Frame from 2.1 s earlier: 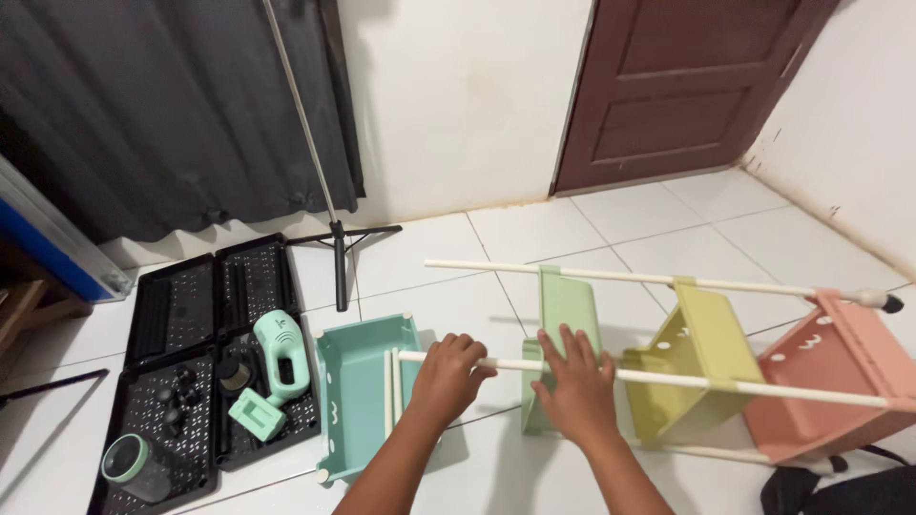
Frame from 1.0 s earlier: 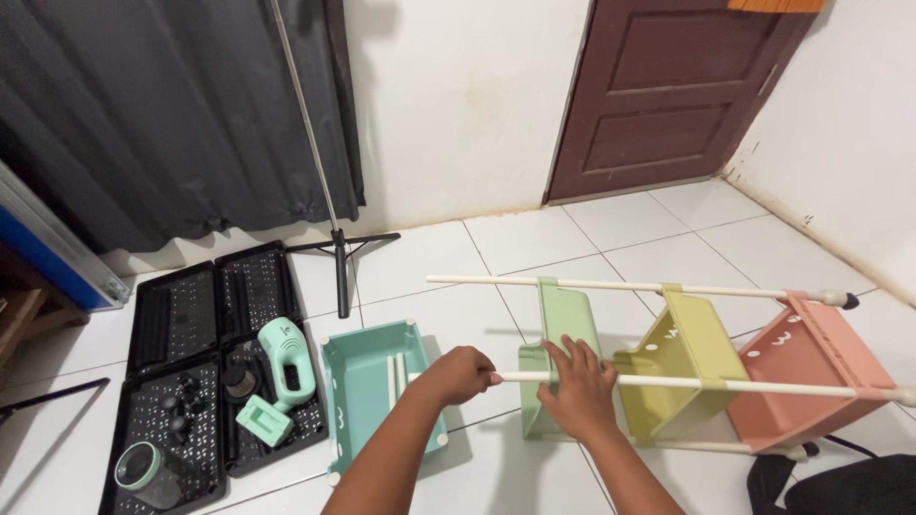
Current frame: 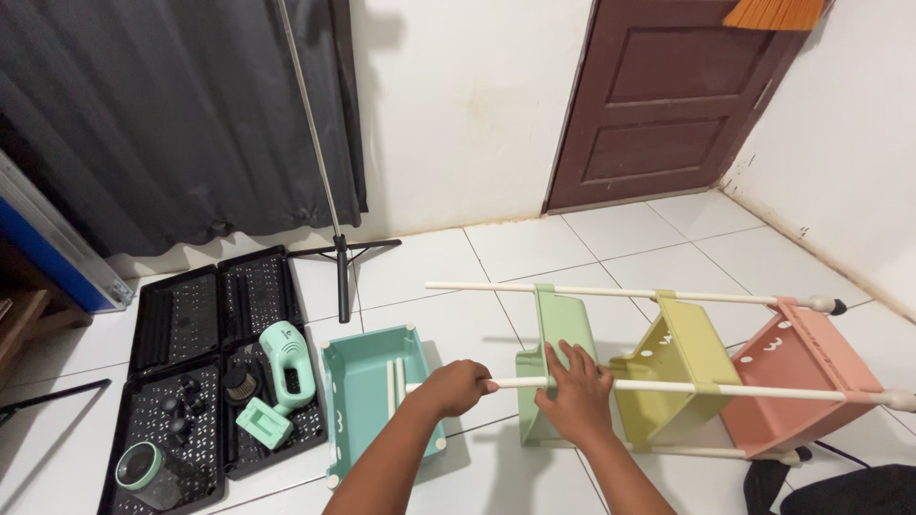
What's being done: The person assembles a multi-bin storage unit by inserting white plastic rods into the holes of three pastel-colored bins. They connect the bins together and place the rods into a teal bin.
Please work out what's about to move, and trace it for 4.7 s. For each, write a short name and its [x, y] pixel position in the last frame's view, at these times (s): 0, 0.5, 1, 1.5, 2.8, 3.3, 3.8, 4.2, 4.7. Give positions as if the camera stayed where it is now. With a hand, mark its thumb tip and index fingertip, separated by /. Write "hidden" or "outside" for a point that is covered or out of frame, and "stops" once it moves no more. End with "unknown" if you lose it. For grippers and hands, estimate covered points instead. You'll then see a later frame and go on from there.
pastel three-bin storage rack: [681, 372] [680, 370] [680, 373] [681, 372] [695, 404] [691, 405] stops
white plastic rod: [461, 385] [397, 375] [365, 409] [378, 395] stops
white plastic rod: [481, 286] [481, 286] [481, 286] [481, 286] [452, 346] [449, 353] [450, 346] [450, 349] [444, 353]
left hand: [496, 386]/[486, 389] [416, 376]/[408, 367] [372, 416]/[353, 397] [403, 397]/[397, 376] [482, 347]/[477, 347] [485, 350]/[480, 353] [476, 352]/[480, 348] [472, 355]/[466, 351] [476, 352]/[467, 361]
right hand: [541, 394]/[548, 346] [542, 391]/[550, 343] [545, 392]/[552, 346] [546, 394]/[550, 345] [534, 370]/[531, 324] [534, 378]/[530, 329] stops

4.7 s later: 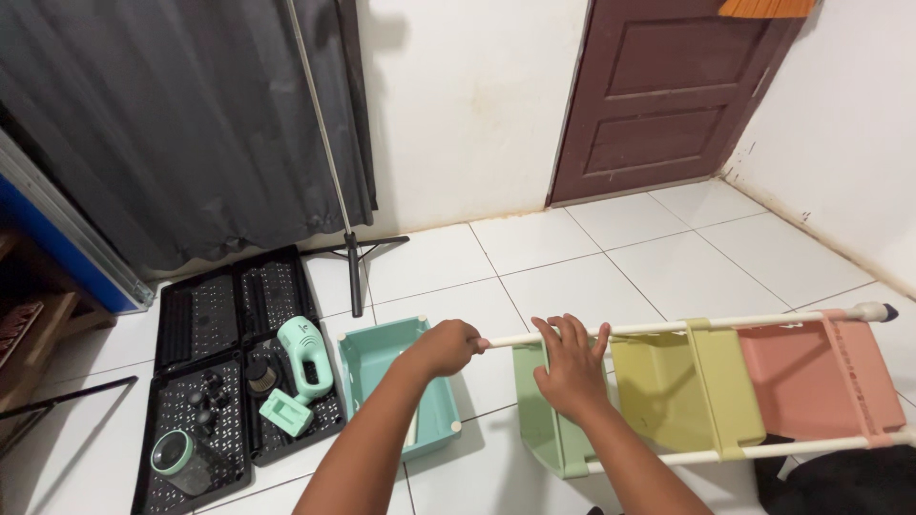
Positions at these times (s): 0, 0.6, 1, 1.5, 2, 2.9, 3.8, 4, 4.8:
pastel three-bin storage rack: [694, 389] [696, 390] [693, 389] [697, 390] [689, 383] [686, 376] [679, 374] [680, 376] [663, 358]
white plastic rod: [455, 346] [459, 343] [453, 343] [452, 350] [368, 374] [390, 416] [375, 409] [383, 402] [389, 413]
left hand: [486, 344]/[477, 353] [481, 353]/[476, 344] [461, 350]/[459, 347] [467, 350]/[459, 354] [376, 382]/[361, 386] [373, 425]/[365, 416] [381, 437]/[385, 436] [393, 433]/[404, 410] [551, 402]/[523, 372]
right hand: [543, 370]/[538, 321] [543, 369]/[539, 322] [543, 370]/[537, 322] [546, 370]/[539, 322] [542, 366]/[535, 319] [544, 362]/[537, 314] [541, 361]/[534, 314] [540, 360]/[533, 313] [560, 347]/[558, 316]

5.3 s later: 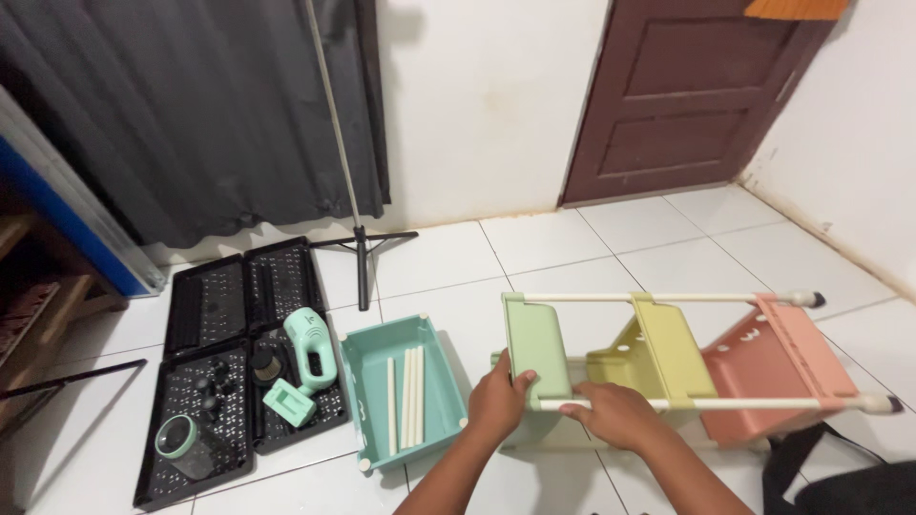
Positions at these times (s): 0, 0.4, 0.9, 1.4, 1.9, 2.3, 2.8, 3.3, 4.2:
left hand: [530, 373]/[512, 349] [525, 373]/[510, 347] [525, 367]/[512, 345] [523, 365]/[513, 345] [521, 365]/[510, 350] [519, 365]/[510, 349] [522, 371]/[510, 350] [517, 375]/[504, 349] [505, 358]/[496, 341]
right hand: [560, 406]/[576, 389] [548, 419]/[583, 428] [547, 412]/[573, 407] [550, 414]/[575, 410] [551, 411]/[576, 408] [549, 412]/[567, 395] [548, 419]/[571, 412] [542, 426]/[569, 421] [531, 401]/[544, 394]

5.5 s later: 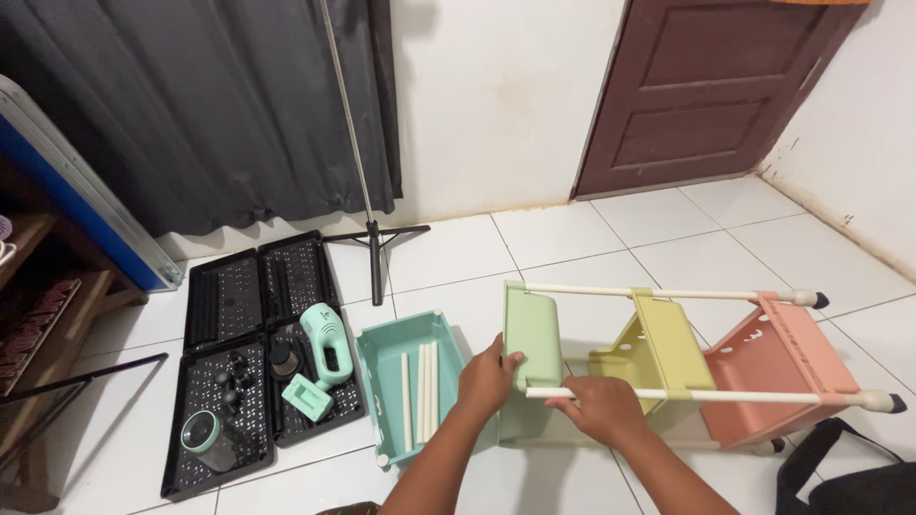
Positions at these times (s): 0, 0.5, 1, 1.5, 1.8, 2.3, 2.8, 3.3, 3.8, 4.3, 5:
pastel three-bin storage rack: [658, 351] [662, 355] [674, 389] [680, 401] [679, 407] [677, 403] [679, 406] [677, 402] [677, 406] [676, 410] [677, 418]
left hand: [518, 355]/[509, 336] [519, 363]/[508, 337] [517, 407]/[504, 377] [537, 325]/[531, 320] [535, 333]/[535, 336] [533, 332]/[530, 334] [533, 337]/[512, 340] [526, 336]/[509, 332] [518, 343]/[491, 327] [505, 342]/[490, 334] [522, 360]/[510, 347]
right hand: [547, 403]/[567, 396] [552, 396]/[580, 410] [547, 329]/[560, 315] [549, 338]/[560, 333] [539, 347]/[568, 355] [540, 342]/[570, 345] [537, 343]/[563, 352] [537, 341]/[555, 336] [538, 347]/[556, 347] [539, 356]/[559, 352] [621, 340]/[600, 335]

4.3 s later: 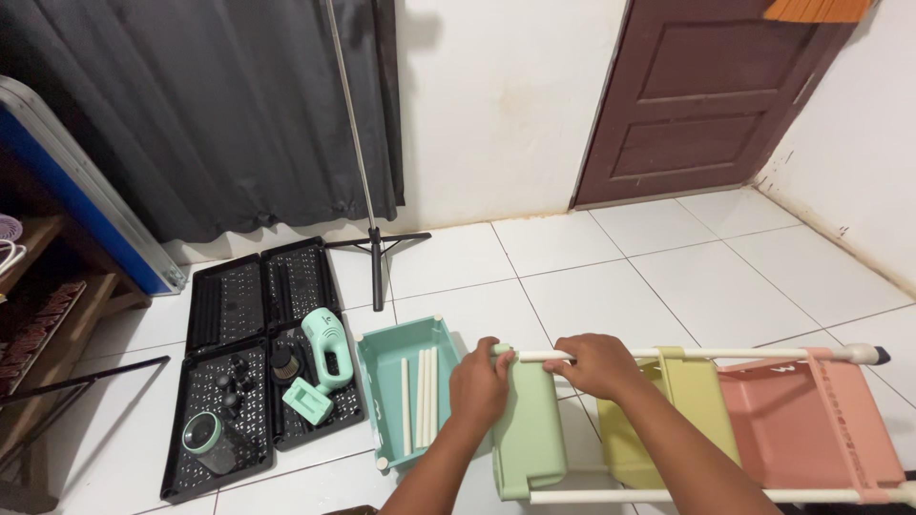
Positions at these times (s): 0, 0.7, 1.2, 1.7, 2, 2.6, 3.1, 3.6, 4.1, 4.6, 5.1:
pastel three-bin storage rack: [681, 419] [682, 427] [646, 361] [640, 366] [634, 368] [650, 368] [664, 379] [662, 385] [668, 385] [665, 386] [657, 378]
left hand: [509, 350]/[495, 342] [527, 369]/[515, 355] [542, 391]/[538, 377] [528, 371]/[503, 361] [538, 401]/[530, 399] [535, 393]/[532, 382] [551, 427]/[548, 402] [552, 391]/[545, 374] [552, 400]/[532, 375] [546, 366]/[541, 355] [545, 386]/[535, 364]
right hand: [544, 364]/[564, 361] [625, 349]/[604, 344] [629, 379]/[609, 372] [610, 415]/[600, 408] [607, 435]/[596, 423] [591, 458]/[581, 444] [583, 477]/[572, 457] [569, 446]/[565, 438] [563, 364]/[561, 346] [569, 376]/[563, 358] [566, 386]/[560, 367]

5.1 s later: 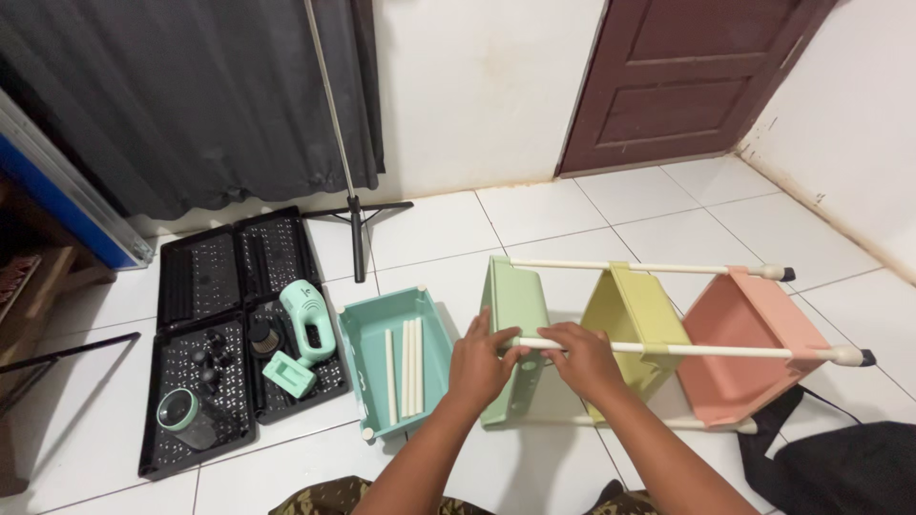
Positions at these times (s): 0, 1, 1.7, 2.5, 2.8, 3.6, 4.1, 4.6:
pastel three-bin storage rack: [635, 340] [632, 335] [627, 331] [633, 340] [635, 346] [646, 355] stops
left hand: [526, 351]/[516, 330] [506, 349]/[511, 339] [502, 350]/[500, 339] [498, 311]/[474, 285] [509, 303]/[499, 273] [515, 328]/[507, 300] [518, 329]/[513, 316] [515, 323]/[508, 315]
right hand: [547, 351]/[541, 333] [531, 354]/[520, 327] [524, 364]/[524, 325] [527, 394]/[532, 351] [532, 412]/[534, 369] [534, 310]/[540, 290] [527, 316]/[545, 321] [527, 319]/[552, 327]

